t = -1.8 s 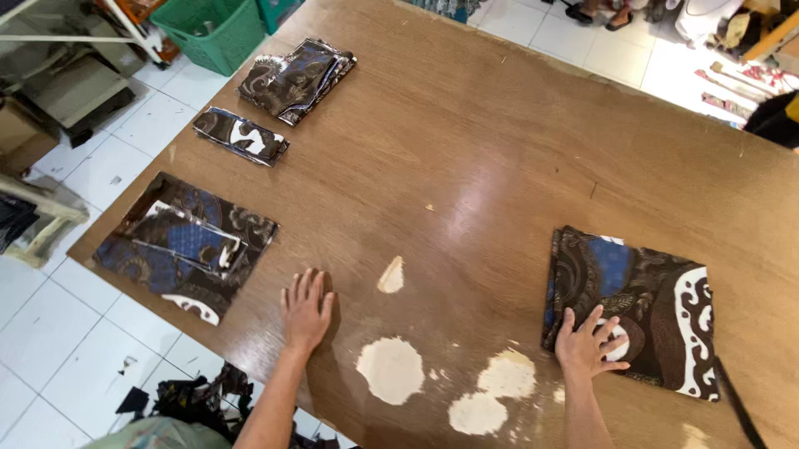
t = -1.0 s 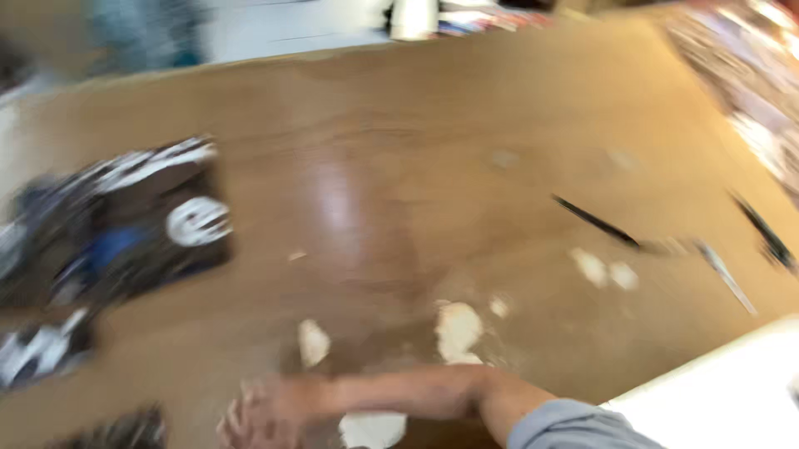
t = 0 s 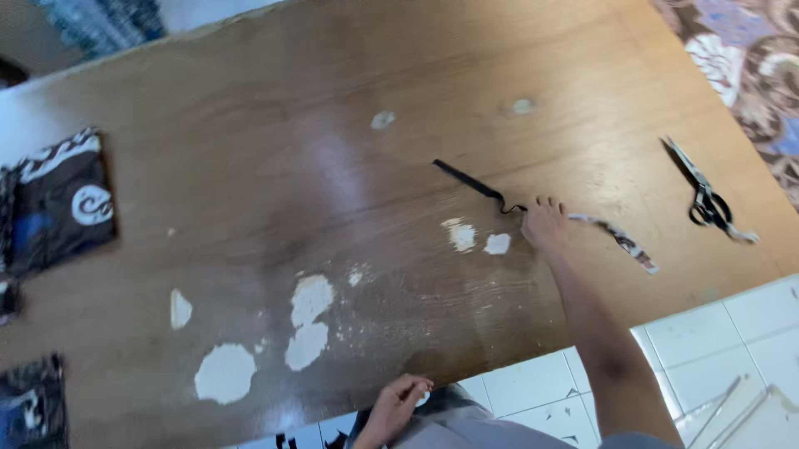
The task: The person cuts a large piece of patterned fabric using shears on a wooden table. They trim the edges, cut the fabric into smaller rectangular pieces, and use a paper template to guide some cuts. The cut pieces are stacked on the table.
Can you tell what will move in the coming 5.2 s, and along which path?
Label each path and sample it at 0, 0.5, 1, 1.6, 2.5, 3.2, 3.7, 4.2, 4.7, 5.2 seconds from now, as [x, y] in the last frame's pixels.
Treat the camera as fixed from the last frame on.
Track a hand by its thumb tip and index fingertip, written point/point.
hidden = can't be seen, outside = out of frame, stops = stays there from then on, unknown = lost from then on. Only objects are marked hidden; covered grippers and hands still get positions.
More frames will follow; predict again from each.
thin fabric offcut strip: [543, 212] [444, 314] [446, 324] [417, 331] [334, 389] [339, 381] [336, 389] stops
left hand: [417, 381]/[424, 383] [440, 322]/[446, 327] [399, 365]/[409, 366] [372, 396]/[383, 397] outside outside outside outside outside outside
right hand: [522, 218]/[523, 211] [459, 329]/[460, 330] [428, 362]/[427, 361] [400, 386]/[400, 383] outside outside outside outside outside outside

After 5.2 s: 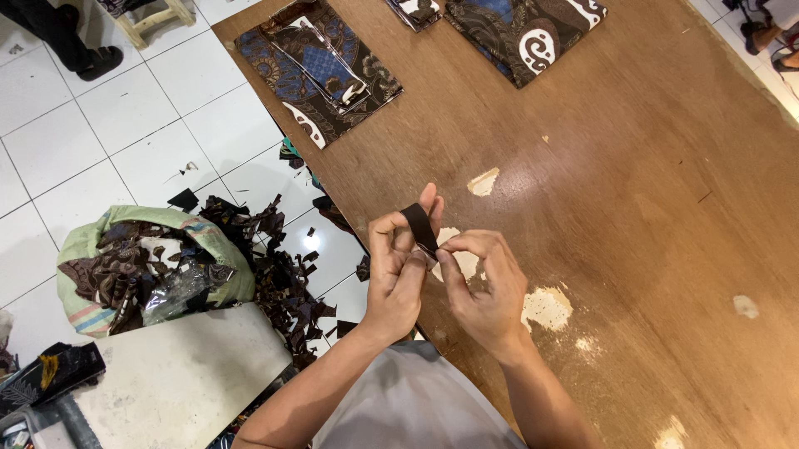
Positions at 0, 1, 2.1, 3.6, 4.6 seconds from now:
thin fabric offcut strip: [422, 231] [397, 286] outside outside hidden
thin fabric offcut strip: hidden [490, 178] hidden [442, 78] hidden
left hand: [419, 251]/[414, 218] [381, 323]/[393, 304] outside outside outside
right hand: [442, 249]/[452, 239] [506, 144]/[505, 142] [304, 266]/[304, 242] [419, 428]/[429, 415] outside

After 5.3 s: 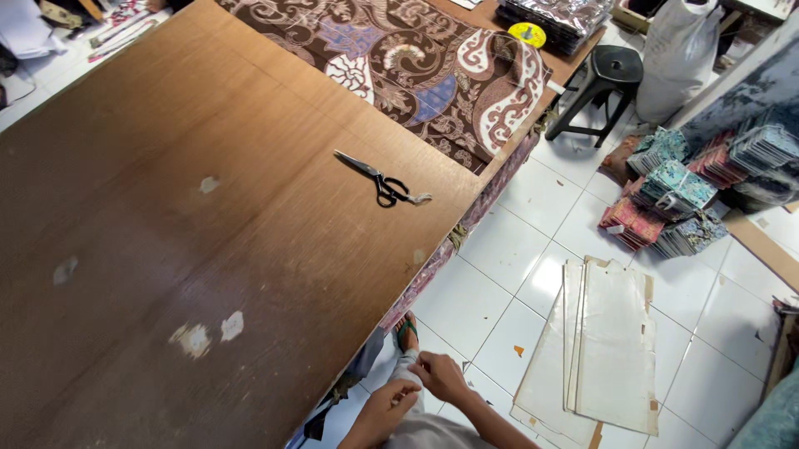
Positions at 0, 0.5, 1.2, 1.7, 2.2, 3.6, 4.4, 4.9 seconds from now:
black-handled shears: [380, 181] [365, 166] [409, 107] [493, 62] [471, 92] [422, 155] [408, 156] [372, 148]
left hand: [414, 393]/[417, 386] [394, 224]/[398, 221] [437, 158]/[437, 162] [451, 145]/[450, 156] [257, 312]/[237, 320] [405, 174]/[413, 175] [386, 178]/[395, 184] [385, 180]/[394, 187]
right hand: [414, 364]/[423, 367] [389, 204]/[383, 191] [417, 134]/[429, 131] [494, 97]/[504, 107] [481, 124]/[493, 131] [445, 168]/[458, 179] [422, 171]/[438, 180] [395, 165]/[411, 174]

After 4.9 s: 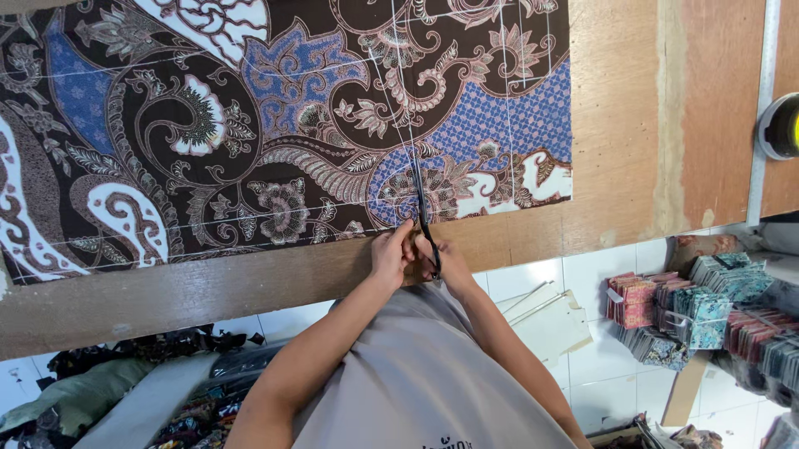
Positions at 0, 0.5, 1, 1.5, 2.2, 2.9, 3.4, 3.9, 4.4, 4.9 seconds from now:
black-handled shears: [422, 212] [422, 190] [409, 129] [408, 98] [399, 43] [502, 146] [470, 236] [456, 239] [594, 271] [553, 260]
large batik fabric panel: [268, 125] [268, 125] [268, 125] [268, 125] [286, 128] [348, 112] [155, 109] [125, 150] stops
rectangular batik fabric piece: hidden hidden hidden hidden hidden hidden [453, 81] [453, 81] [546, 79] [566, 81]
left hand: [408, 225]/[404, 243] [410, 223]/[407, 239] [408, 223]/[403, 240] [408, 224]/[402, 244] [407, 227]/[402, 249] [216, 167]/[193, 150] [60, 141]/[18, 116] [339, 166]/[335, 131] [525, 183]/[532, 144] [532, 179]/[537, 142]
right hand: [422, 246]/[424, 265] [417, 204]/[421, 226] [408, 155]/[411, 185] [403, 114]/[410, 146] [394, 53]/[402, 89] [486, 175]/[488, 194] [452, 269]/[451, 283] [445, 266]/[445, 283] [574, 289]/[569, 306] [560, 285]/[554, 302]

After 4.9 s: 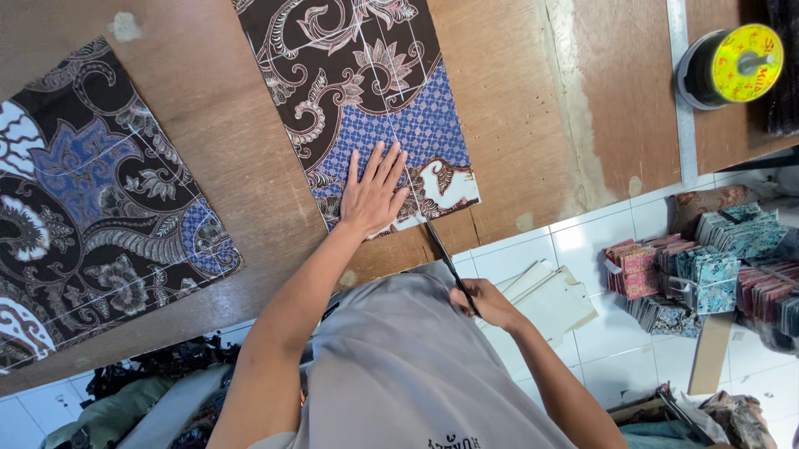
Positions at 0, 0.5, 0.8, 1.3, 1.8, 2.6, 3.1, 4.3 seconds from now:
black-handled shears: [449, 266] [436, 260] [432, 231] [409, 193] [381, 134] outside outside outside
rectangular batik fabric piece: [362, 106] [363, 107] [372, 98] [363, 88] [355, 75] [342, 52] [337, 54] [319, 75]
left hand: [406, 190]/[402, 152] [407, 187]/[403, 148] [406, 183]/[395, 143] [404, 176]/[390, 137] [405, 176]/[388, 135] [401, 172]/[386, 130] [403, 167]/[386, 127] [394, 178]/[383, 138]
right hand: [450, 294]/[460, 307] [437, 286]/[447, 304] [439, 265]/[445, 284] [426, 229]/[436, 250] [416, 194]/[426, 218] [394, 126]/[406, 154] [376, 80]/[391, 113] [400, 55]/[422, 78]

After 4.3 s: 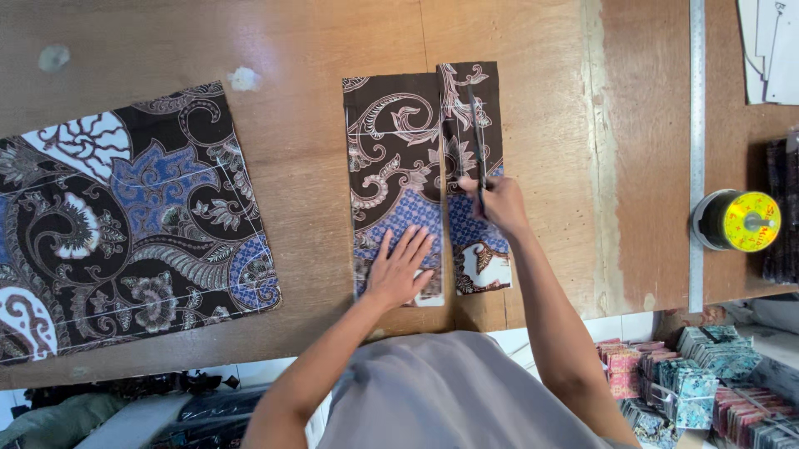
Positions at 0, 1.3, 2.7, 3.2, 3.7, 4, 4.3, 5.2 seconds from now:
black-handled shears: [479, 156] [576, 228] stops
rectangular batik fabric piece: [396, 190] [353, 212] [427, 242] [347, 349] [312, 328] [338, 248] [362, 245] [378, 214]
narrow batik fabric piece: [474, 175] [431, 215] [527, 167] stops
white paper template: hidden [732, 120] outside [380, 236] [347, 215] [469, 191] [578, 190] [494, 201]
left hand: [428, 275]/[426, 238] [477, 226]/[483, 189] [412, 280]/[396, 262] [314, 324]/[344, 307] [305, 286]/[316, 285] [346, 247]/[342, 232] [388, 165]/[391, 141] [388, 149]/[385, 132]
right hand: [462, 181]/[475, 201] [683, 189]/[695, 185] outside [400, 305]/[395, 291] [355, 284]/[354, 269] [466, 278]/[464, 269] [538, 292]/[537, 286] [481, 296]/[489, 304]

